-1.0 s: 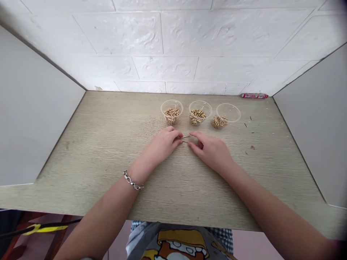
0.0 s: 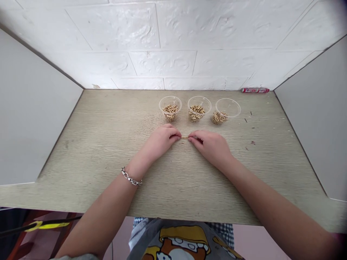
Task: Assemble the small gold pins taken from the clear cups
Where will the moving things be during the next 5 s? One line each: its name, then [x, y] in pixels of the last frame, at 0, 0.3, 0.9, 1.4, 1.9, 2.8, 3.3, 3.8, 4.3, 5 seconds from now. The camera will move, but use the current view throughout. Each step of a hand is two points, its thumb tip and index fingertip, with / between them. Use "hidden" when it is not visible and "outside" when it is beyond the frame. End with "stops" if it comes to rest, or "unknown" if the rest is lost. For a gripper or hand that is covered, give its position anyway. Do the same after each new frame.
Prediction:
thin gold pin: [185, 138] [184, 138] [185, 140] [185, 140] [185, 138] [186, 138] [191, 138] [193, 142] [196, 137] [192, 144]
left hand: [179, 137]/[181, 139] [177, 135]/[180, 138] [174, 191]/[178, 189] [172, 148]/[174, 150] [178, 139]/[180, 139] [182, 140]/[181, 137] [182, 140]/[184, 138] [187, 147]/[185, 141] [177, 138]/[179, 138] [187, 147]/[186, 149]
right hand: [191, 138]/[189, 139] [191, 139]/[189, 140] [246, 125]/[231, 125] [196, 141]/[194, 139] [191, 139]/[191, 141] [192, 138]/[191, 142] [192, 144]/[194, 143] [199, 145]/[197, 146] [202, 140]/[202, 142] [192, 146]/[192, 151]

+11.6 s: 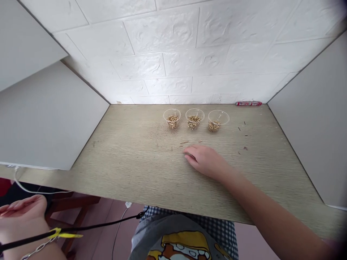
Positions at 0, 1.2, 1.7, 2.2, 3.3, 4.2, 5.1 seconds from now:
right hand: [187, 155]/[185, 156] [187, 156]/[184, 155] [187, 156]/[183, 154] [205, 134]/[203, 127] [202, 141]/[201, 144] stops

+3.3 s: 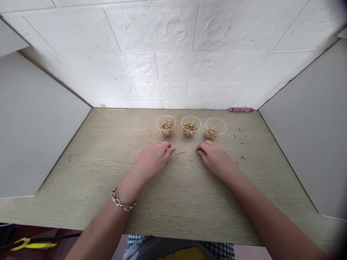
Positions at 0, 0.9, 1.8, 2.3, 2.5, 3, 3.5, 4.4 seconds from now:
thin gold pin: hidden hidden hidden hidden hidden hidden [194, 152] [189, 157]
left hand: [173, 148]/[169, 154] [174, 159]/[172, 160] [191, 123]/[194, 124] [189, 126]/[193, 125] [191, 123]/[193, 123] [190, 147]/[190, 155] [186, 151]/[186, 155] [184, 150]/[184, 155]
right hand: [199, 151]/[198, 154] [199, 151]/[199, 155] [199, 151]/[198, 155] [199, 152]/[198, 156] [199, 152]/[198, 155] [197, 153]/[197, 156] [197, 151]/[196, 155] [195, 157]/[197, 163]

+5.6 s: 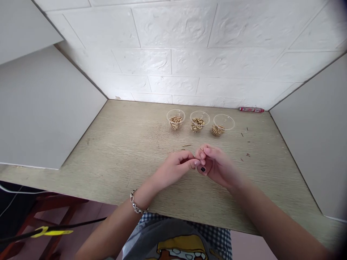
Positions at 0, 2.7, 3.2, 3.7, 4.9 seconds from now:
right hand: [202, 150]/[203, 159] [199, 146]/[201, 153] [195, 148]/[196, 156] [194, 149]/[195, 156] [201, 143]/[201, 151]

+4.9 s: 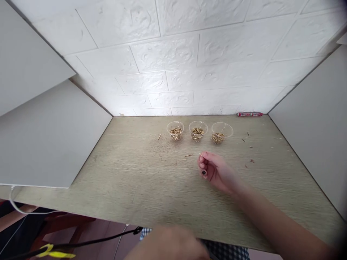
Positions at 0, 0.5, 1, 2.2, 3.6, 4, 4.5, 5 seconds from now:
thin gold pin: [201, 154] [205, 151] [206, 149] [206, 146] [207, 148] [207, 148] [206, 148] [204, 149]
thin gold pin: [159, 136] [160, 137] [163, 142] [190, 152] stops
left hand: [200, 222]/[196, 226] [161, 139]/[160, 139] [161, 142]/[161, 144] [187, 157]/[186, 154] [189, 155]/[188, 153] [189, 153]/[189, 154] [189, 153]/[189, 154] [189, 151]/[188, 149]
right hand: [201, 153]/[203, 161] [204, 148]/[206, 156] [206, 147]/[207, 154] stops

